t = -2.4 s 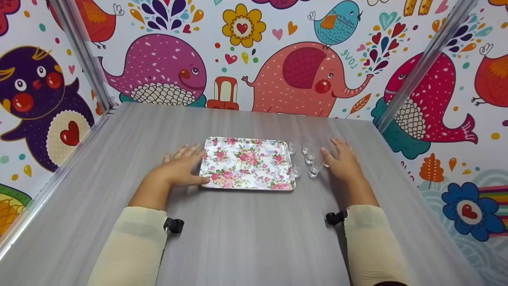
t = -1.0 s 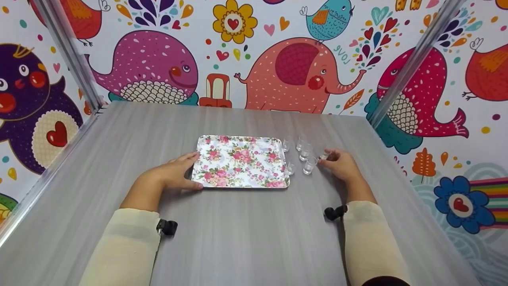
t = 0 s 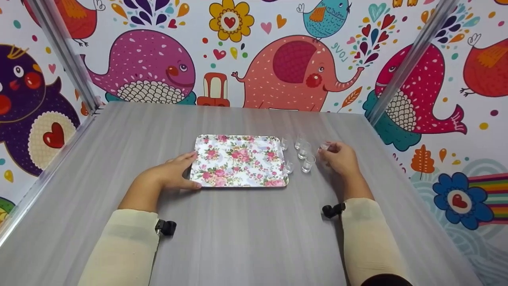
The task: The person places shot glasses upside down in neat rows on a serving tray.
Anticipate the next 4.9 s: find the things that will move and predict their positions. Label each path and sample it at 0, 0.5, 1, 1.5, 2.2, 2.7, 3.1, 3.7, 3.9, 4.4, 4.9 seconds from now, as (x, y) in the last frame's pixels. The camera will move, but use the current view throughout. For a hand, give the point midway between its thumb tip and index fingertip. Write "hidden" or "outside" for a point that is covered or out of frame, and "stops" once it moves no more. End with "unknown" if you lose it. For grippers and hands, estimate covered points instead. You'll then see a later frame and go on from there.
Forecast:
clear shot glass: (323, 150) (319, 140) (289, 137) (249, 135) (217, 142) (213, 155) (208, 165) stops
right hand: (320, 152) (314, 144) (287, 144) (245, 144) (215, 150) (208, 159) (206, 167) (219, 155) (229, 153) (260, 151) (290, 150)

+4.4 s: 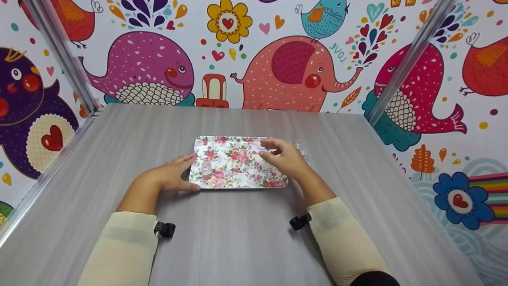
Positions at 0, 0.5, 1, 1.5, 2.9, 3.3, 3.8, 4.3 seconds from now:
clear shot glass: (306, 167) (306, 167) (306, 167) (307, 165) (313, 150) (299, 146) (272, 142) (241, 144)
right hand: (259, 152) (290, 151) (303, 155) (304, 170) (307, 158) (295, 153) (267, 153) (237, 154)

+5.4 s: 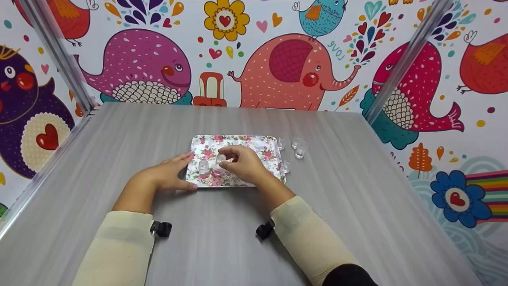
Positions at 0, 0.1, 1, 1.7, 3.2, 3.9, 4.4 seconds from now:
right hand: (218, 162) (218, 163) (229, 153) (268, 138) (299, 154) (300, 153) (303, 146)

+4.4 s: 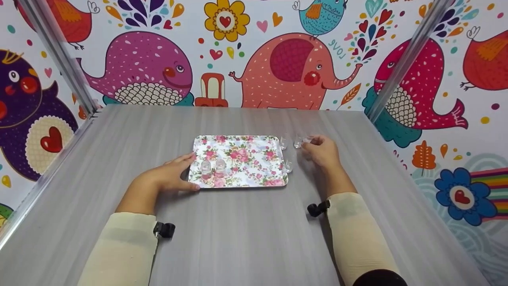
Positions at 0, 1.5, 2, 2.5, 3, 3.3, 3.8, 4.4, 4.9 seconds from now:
clear shot glass: (306, 143) (249, 139) (239, 141) (237, 146) (240, 149) (235, 161) (235, 166) stops
right hand: (305, 145) (245, 148) (239, 150) (237, 148) (234, 153) (232, 162) (231, 166) (271, 132) (298, 128)

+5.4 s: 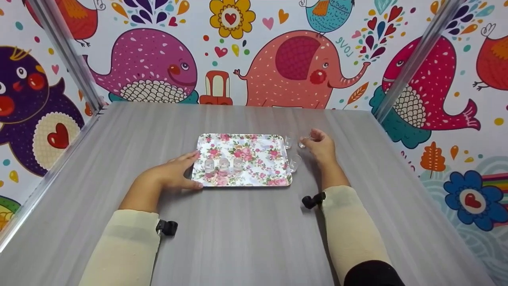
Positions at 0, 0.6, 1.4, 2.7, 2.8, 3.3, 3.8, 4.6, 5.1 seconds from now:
clear shot glass: (302, 142) (302, 141) (304, 137) (268, 128) (264, 130) (252, 136) (256, 147) (253, 164) (253, 165)
right hand: (306, 138) (303, 147) (304, 140) (266, 139) (263, 141) (255, 143) (251, 151) (250, 168) (252, 166)

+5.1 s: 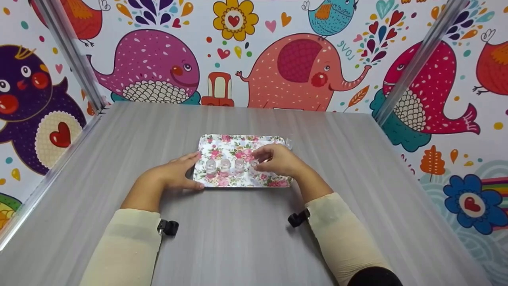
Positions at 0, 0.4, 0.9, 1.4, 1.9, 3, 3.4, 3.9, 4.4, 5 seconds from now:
clear shot glass: (294, 169) (294, 169) (294, 169) (294, 169) (294, 167) (295, 158) (292, 156) (283, 154) (273, 146) (268, 143)
right hand: (253, 167) (271, 157) (293, 156) (296, 167) (295, 173) (294, 164) (289, 163) (280, 163) (270, 156) (270, 145)

